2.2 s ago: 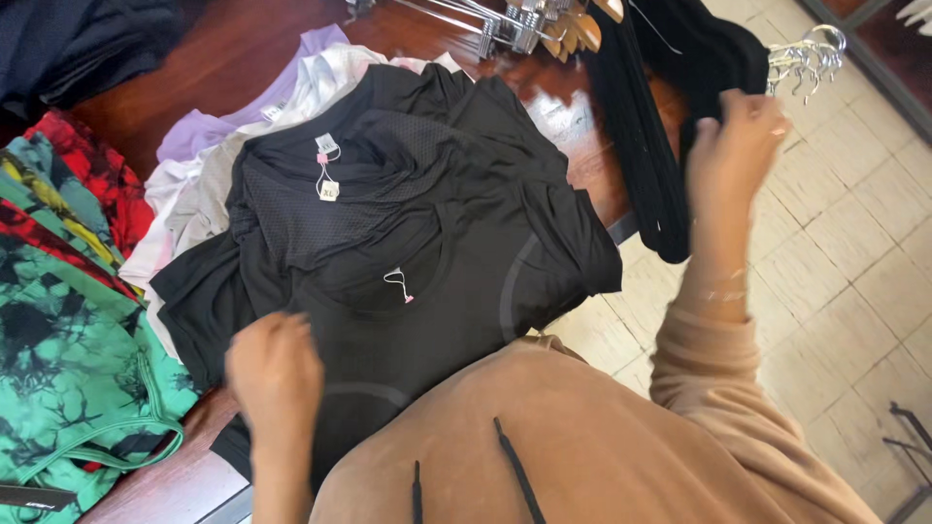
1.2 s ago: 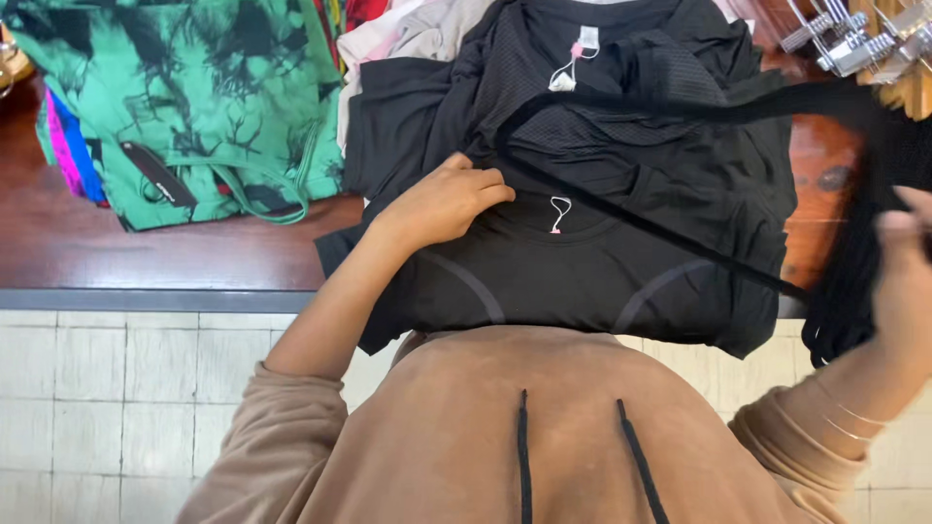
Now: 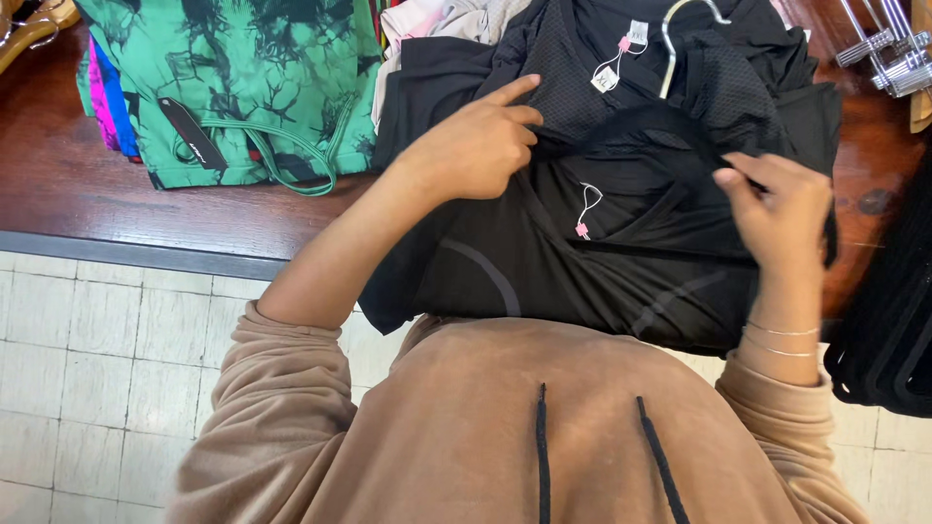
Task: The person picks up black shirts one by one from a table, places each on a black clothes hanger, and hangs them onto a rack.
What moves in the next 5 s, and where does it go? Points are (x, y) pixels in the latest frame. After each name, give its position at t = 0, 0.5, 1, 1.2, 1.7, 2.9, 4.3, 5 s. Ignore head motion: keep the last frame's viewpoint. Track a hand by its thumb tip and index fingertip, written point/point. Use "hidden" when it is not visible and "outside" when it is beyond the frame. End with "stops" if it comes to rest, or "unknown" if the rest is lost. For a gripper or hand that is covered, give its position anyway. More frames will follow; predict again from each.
black T-shirt with gray curved lines: (582, 277) (574, 276) (560, 267) (562, 264) (573, 280) (624, 374) (424, 513) outside
black velvet hanger: (648, 167) (595, 143) (557, 136) (545, 133) (582, 184) (582, 307) (367, 465) outside
left hand: (513, 166)/(513, 167) (520, 151)/(529, 118) (503, 138)/(477, 129) (490, 144)/(464, 134) (527, 183)/(504, 157) (498, 328)/(465, 289) (283, 523)/(251, 481) outside
right hand: (719, 169)/(724, 160) (647, 162)/(653, 153) (662, 253)/(655, 244) (722, 237)/(706, 242) (752, 262)/(713, 275) (843, 386)/(931, 320) (627, 485)/(673, 446) outside

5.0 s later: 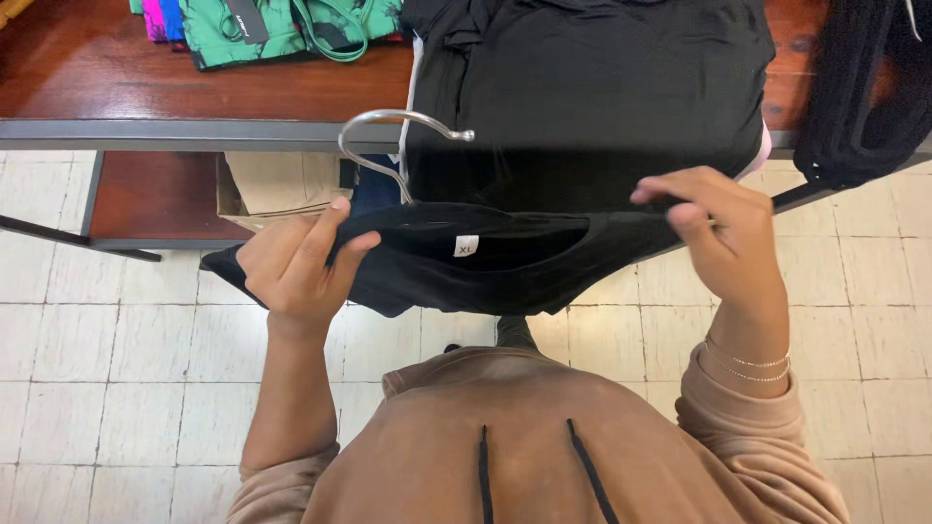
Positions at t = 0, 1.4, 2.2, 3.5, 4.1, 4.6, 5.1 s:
black T-shirt with gray curved lines: (473, 274) (443, 260) (447, 278) (437, 260) (471, 267) (485, 232) (508, 247)
black velvet hanger: (430, 223) (377, 207) (427, 223) (418, 211) (489, 188) (652, 132) (564, 162)
left hand: (372, 238)/(341, 203) (322, 232)/(288, 204) (370, 235)/(342, 211) (360, 227)/(327, 198) (415, 225)/(385, 182) (242, 207)/(249, 202) (387, 178)/(382, 165)
right hand: (668, 207)/(643, 196) (668, 189)/(676, 198) (600, 195)/(607, 218) (599, 188)/(605, 206) (528, 182)/(537, 158) (682, 134)/(706, 117) (598, 159)/(617, 156)

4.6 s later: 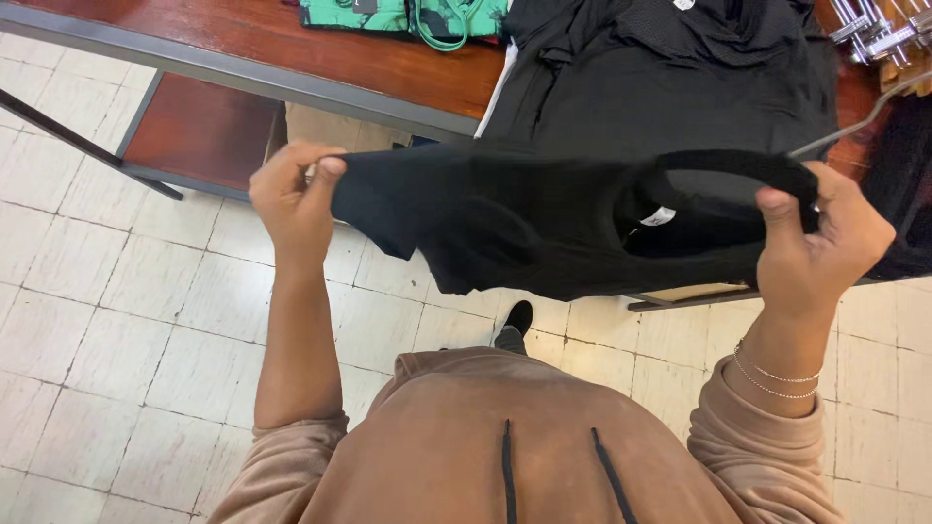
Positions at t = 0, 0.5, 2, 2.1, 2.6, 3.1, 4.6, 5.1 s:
black T-shirt with gray curved lines: (561, 233) (579, 253) (472, 220) (466, 212) (454, 161) outside outside outside
black velvet hanger: (735, 178) (647, 186) (451, 109) (433, 90) outside outside outside outside
left hand: (345, 155)/(346, 154) (490, 160)/(481, 148) (367, 164)/(356, 147) (354, 149)/(341, 134) (340, 23)/(299, 19) outside outside outside
right hand: (768, 185)/(789, 175) (684, 190)/(698, 192) (567, 93)/(566, 66) (556, 85)/(545, 59) (521, 1)/outside outside (446, 4)/outside (662, 109)/(659, 96)

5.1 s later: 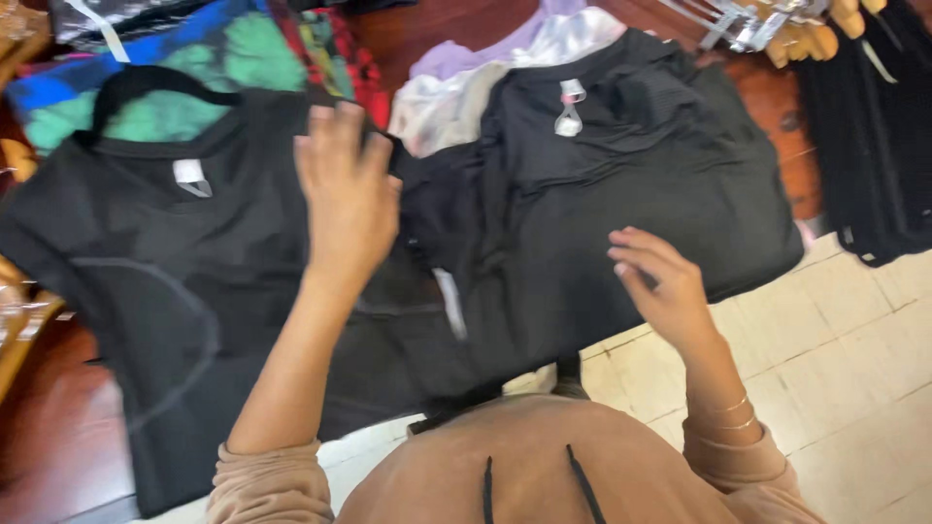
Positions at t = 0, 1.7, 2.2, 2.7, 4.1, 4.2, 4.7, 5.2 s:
black T-shirt with mesh shoulders: (619, 196) (642, 206) (646, 200) (646, 208) (638, 214) (621, 214) (607, 212) (624, 217)
black velvet hanger: hidden hidden (744, 57) (781, 75) (700, 64) (685, 68) (681, 73) (666, 82)
left hand: (396, 183)/(383, 142) (520, 146)/(526, 149) (499, 183)/(527, 130) (496, 134)/(538, 103) (606, 96)/(640, 66) (579, 102)/(597, 66) (510, 174)/(504, 173) (577, 141)/(561, 148)
right hand: (616, 264)/(605, 254) outside/(927, 121) (837, 44)/(840, 39) (917, 69)/(913, 58) (625, 92)/(623, 111) (618, 88)/(624, 108) (597, 91)/(602, 88) (564, 121)/(552, 115)

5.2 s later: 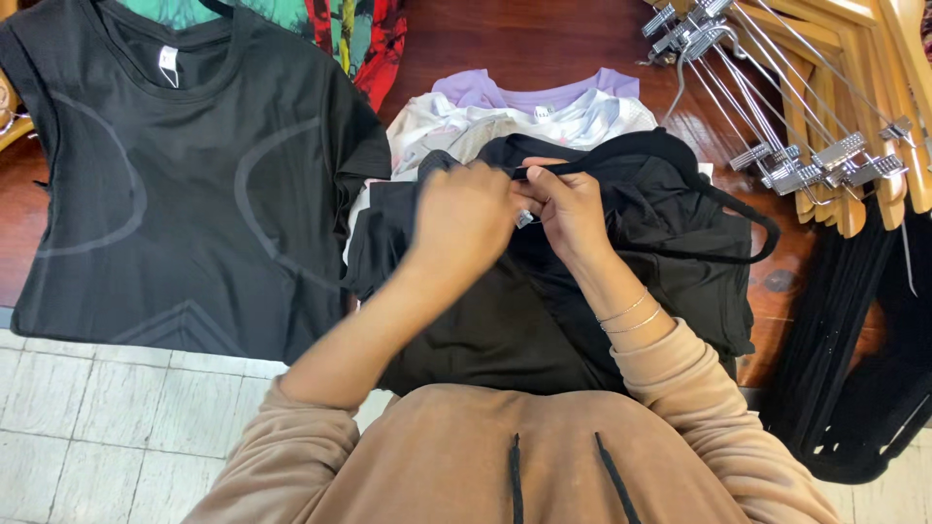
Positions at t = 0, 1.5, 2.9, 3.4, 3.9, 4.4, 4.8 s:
black T-shirt with mesh shoulders: (539, 291) (534, 301) (560, 352) (513, 479) outside outside outside
black velvet hanger: (633, 182) (587, 156) (530, 200) (445, 344) outside outside outside
left hand: (515, 196)/(498, 196) (449, 181)/(427, 176) (366, 215)/(355, 209) (297, 355)/(273, 359) outside/(377, 514) outside outside
right hand: (531, 173)/(525, 162) (643, 287)/(664, 291) (873, 410)/outside outside outside outside outside

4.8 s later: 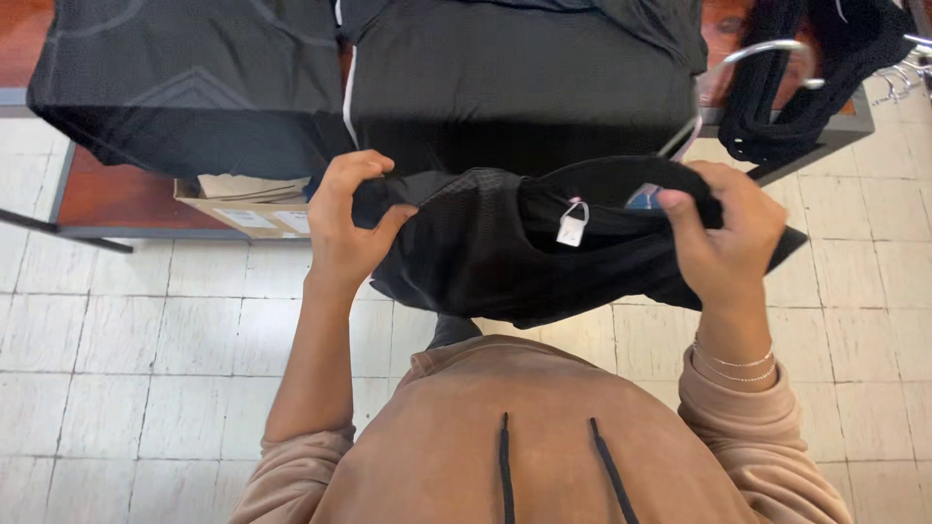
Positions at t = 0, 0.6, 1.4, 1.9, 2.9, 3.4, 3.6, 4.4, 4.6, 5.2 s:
black T-shirt with mesh shoulders: (532, 269) (562, 254) (583, 254) (584, 246) (609, 255) (594, 256) (597, 256) (607, 256) stops
black velvet hanger: (633, 182) (704, 193) (675, 199) (722, 194) (695, 204) (709, 188) (713, 200) (725, 217) stops
left hand: (414, 196)/(378, 173) (355, 158)/(374, 158) (513, 195)/(503, 168) (414, 168)/(416, 141) (548, 174)/(532, 179) (476, 160)/(476, 156) (464, 170)/(465, 185) (475, 185)/(465, 187) (463, 157)/(471, 150) (492, 180)/(490, 185)
right hand: (668, 187)/(684, 175) (754, 196)/(767, 191) (707, 195)/(723, 198) (771, 198)/(789, 200) (717, 195)/(730, 207) (753, 196)/(770, 196) (751, 200)/(762, 203) (770, 211)/(777, 221) stops

